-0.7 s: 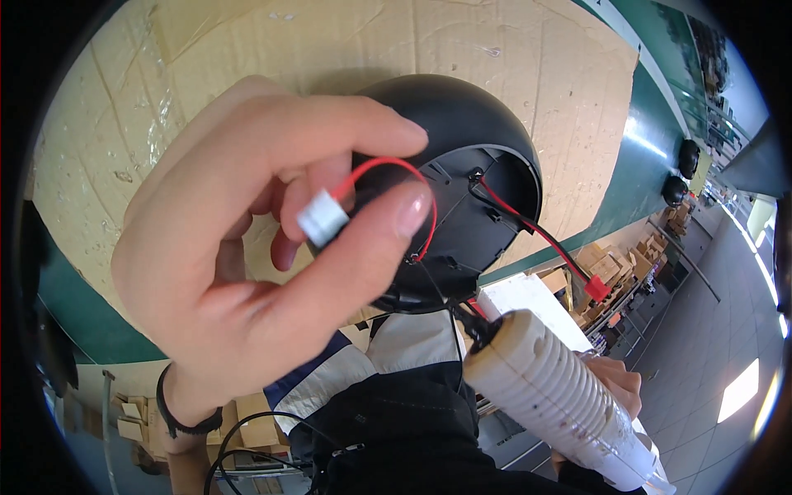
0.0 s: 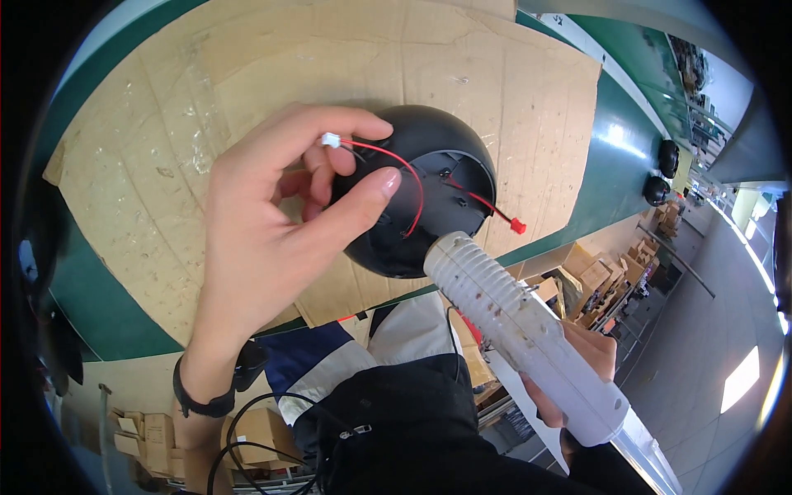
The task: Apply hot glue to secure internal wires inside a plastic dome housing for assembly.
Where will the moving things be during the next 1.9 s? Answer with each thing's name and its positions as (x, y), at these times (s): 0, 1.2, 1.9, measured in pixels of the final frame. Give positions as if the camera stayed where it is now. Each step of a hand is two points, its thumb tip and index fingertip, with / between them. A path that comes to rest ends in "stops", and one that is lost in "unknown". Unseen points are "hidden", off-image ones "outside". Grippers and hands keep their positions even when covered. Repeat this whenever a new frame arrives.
black plastic dome housing with wires: (413, 191) (439, 158) (663, 166)
white hot glue gun: (526, 337) (601, 294) (580, 326)
left hand: (377, 183)/(380, 128) (422, 118)/(432, 79) (638, 165)/(632, 137)
right hand: (522, 388)/(537, 347) (596, 311)/(592, 302) (579, 337)/(571, 331)

